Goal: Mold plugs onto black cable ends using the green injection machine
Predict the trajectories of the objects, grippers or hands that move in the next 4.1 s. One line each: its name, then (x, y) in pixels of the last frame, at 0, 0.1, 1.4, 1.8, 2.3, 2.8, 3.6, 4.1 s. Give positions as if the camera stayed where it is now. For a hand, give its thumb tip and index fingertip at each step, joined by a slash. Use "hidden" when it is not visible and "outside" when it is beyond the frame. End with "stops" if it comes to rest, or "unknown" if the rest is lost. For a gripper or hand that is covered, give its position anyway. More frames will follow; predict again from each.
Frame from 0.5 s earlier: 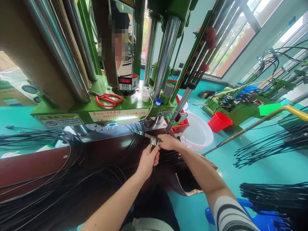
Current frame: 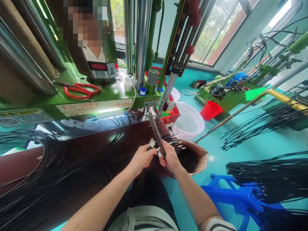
metal connector jig bar: (156, 133) (156, 134) (152, 134) (151, 133) (148, 134) (147, 133) (143, 137) (144, 137)
bunch of black cables: (150, 147) (151, 147) (148, 146) (142, 146) (144, 147) (137, 144) (140, 149) (139, 154)
left hand: (158, 150)/(154, 152) (159, 150)/(153, 152) (156, 146)/(153, 153) (148, 143)/(149, 147) (152, 147)/(150, 152) (142, 141)/(143, 146) (144, 144)/(144, 151) (128, 137)/(129, 139)
right hand: (163, 142)/(156, 141) (163, 142)/(156, 140) (160, 146)/(156, 140) (159, 146)/(155, 140) (159, 147)/(155, 139) (158, 148)/(154, 140) (156, 152)/(151, 143) (158, 150)/(153, 142)

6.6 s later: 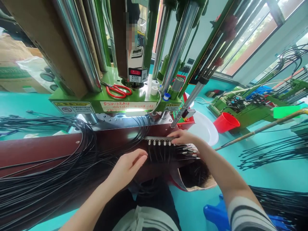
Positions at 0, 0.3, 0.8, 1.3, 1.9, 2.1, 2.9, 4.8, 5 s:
metal connector jig bar: (159, 138) (134, 134) (145, 132) stops
bunch of black cables: (159, 151) (143, 144) (149, 143) stops
bunch of black cables: (142, 126) (142, 126) (142, 126) (142, 126) (142, 126) (142, 126) (142, 126) (141, 116) (135, 124)
left hand: (145, 157)/(147, 157) (135, 161)/(136, 159) (145, 161)/(145, 160) (146, 160)/(144, 158) (136, 131)/(133, 131) (133, 121)/(131, 120) (135, 125)/(134, 129) (151, 116)/(153, 117) (144, 132)/(146, 134)
right hand: (172, 142)/(166, 140) (153, 132)/(149, 131) (177, 155)/(175, 152) (182, 149)/(182, 152) (186, 135)/(183, 136) (164, 125)/(159, 120) unknown

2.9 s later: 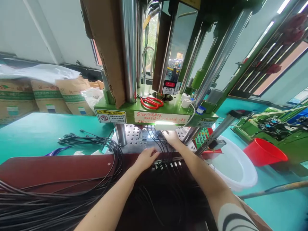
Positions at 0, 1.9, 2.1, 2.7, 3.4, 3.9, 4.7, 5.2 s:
metal connector jig bar: (168, 160) (168, 160) (168, 160) (168, 160) (168, 160) (161, 163) (162, 135) hidden
metal connector jig bar: hidden (159, 132) (160, 134) (151, 148) (160, 151) stops
bunch of black cables: (171, 175) (171, 175) (171, 175) (171, 175) (171, 175) (171, 175) (171, 151) (168, 147)
bunch of black cables: (161, 142) (170, 147) (165, 157) (142, 204) (39, 128) (80, 142) hidden hidden
left hand: (159, 152)/(157, 156) (177, 146)/(180, 148) (171, 165)/(174, 168) outside (77, 126)/(81, 130) (94, 130)/(92, 138) (187, 160)/(185, 160) unknown

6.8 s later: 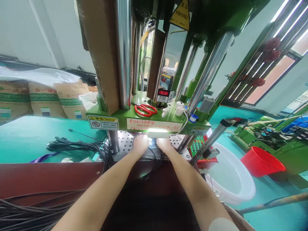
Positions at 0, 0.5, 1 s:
left hand: (145, 138)/(146, 137) (152, 138)/(152, 138) (151, 135)/(152, 135)

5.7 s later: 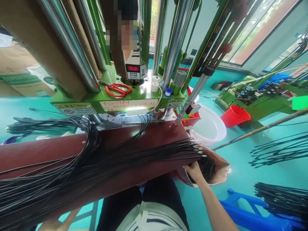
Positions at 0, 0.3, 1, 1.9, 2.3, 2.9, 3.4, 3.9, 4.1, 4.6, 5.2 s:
metal connector jig bar: hidden hidden hidden hidden hidden hidden hidden hidden hidden (147, 123) (172, 133)
bunch of black cables: hidden hidden hidden (197, 138) (195, 135) (195, 135) (193, 156) (174, 158) (174, 160) (148, 145) (167, 148)
right hand: (183, 162)/(184, 156) (185, 162)/(185, 156) (186, 181)/(180, 170) (199, 134)/(195, 129) (199, 130)/(200, 129) (210, 125)/(212, 131) (194, 145)/(185, 150) (168, 138)/(155, 136) (163, 148)/(150, 143) (160, 127)/(155, 123) (179, 145)/(173, 141)

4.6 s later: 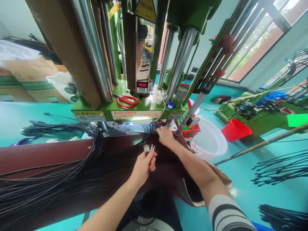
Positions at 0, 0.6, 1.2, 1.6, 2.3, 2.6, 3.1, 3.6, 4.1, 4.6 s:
metal connector jig bar: (148, 132) (172, 143) (173, 144) (171, 142) (172, 142) (170, 144) (170, 143) (168, 143) (168, 143) (166, 144)
bunch of black cables: (149, 154) (167, 158) (168, 158) (166, 154) (161, 151) (162, 152) (153, 147) (161, 154) (163, 160) (163, 159)
left hand: (155, 149)/(155, 154) (175, 157)/(171, 162) (176, 157)/(172, 162) (174, 154)/(170, 157) (166, 147)/(163, 151) (170, 150)/(167, 155) (161, 143)/(162, 146) (166, 149)/(163, 153) (158, 144)/(160, 147) (162, 146)/(161, 150)
right hand: (161, 137)/(156, 133) (178, 155)/(173, 151) (177, 155)/(173, 150) (179, 155)/(175, 147) (178, 156)/(175, 149) (177, 157)/(173, 149) (177, 157)/(174, 149) (177, 158)/(173, 150) stops

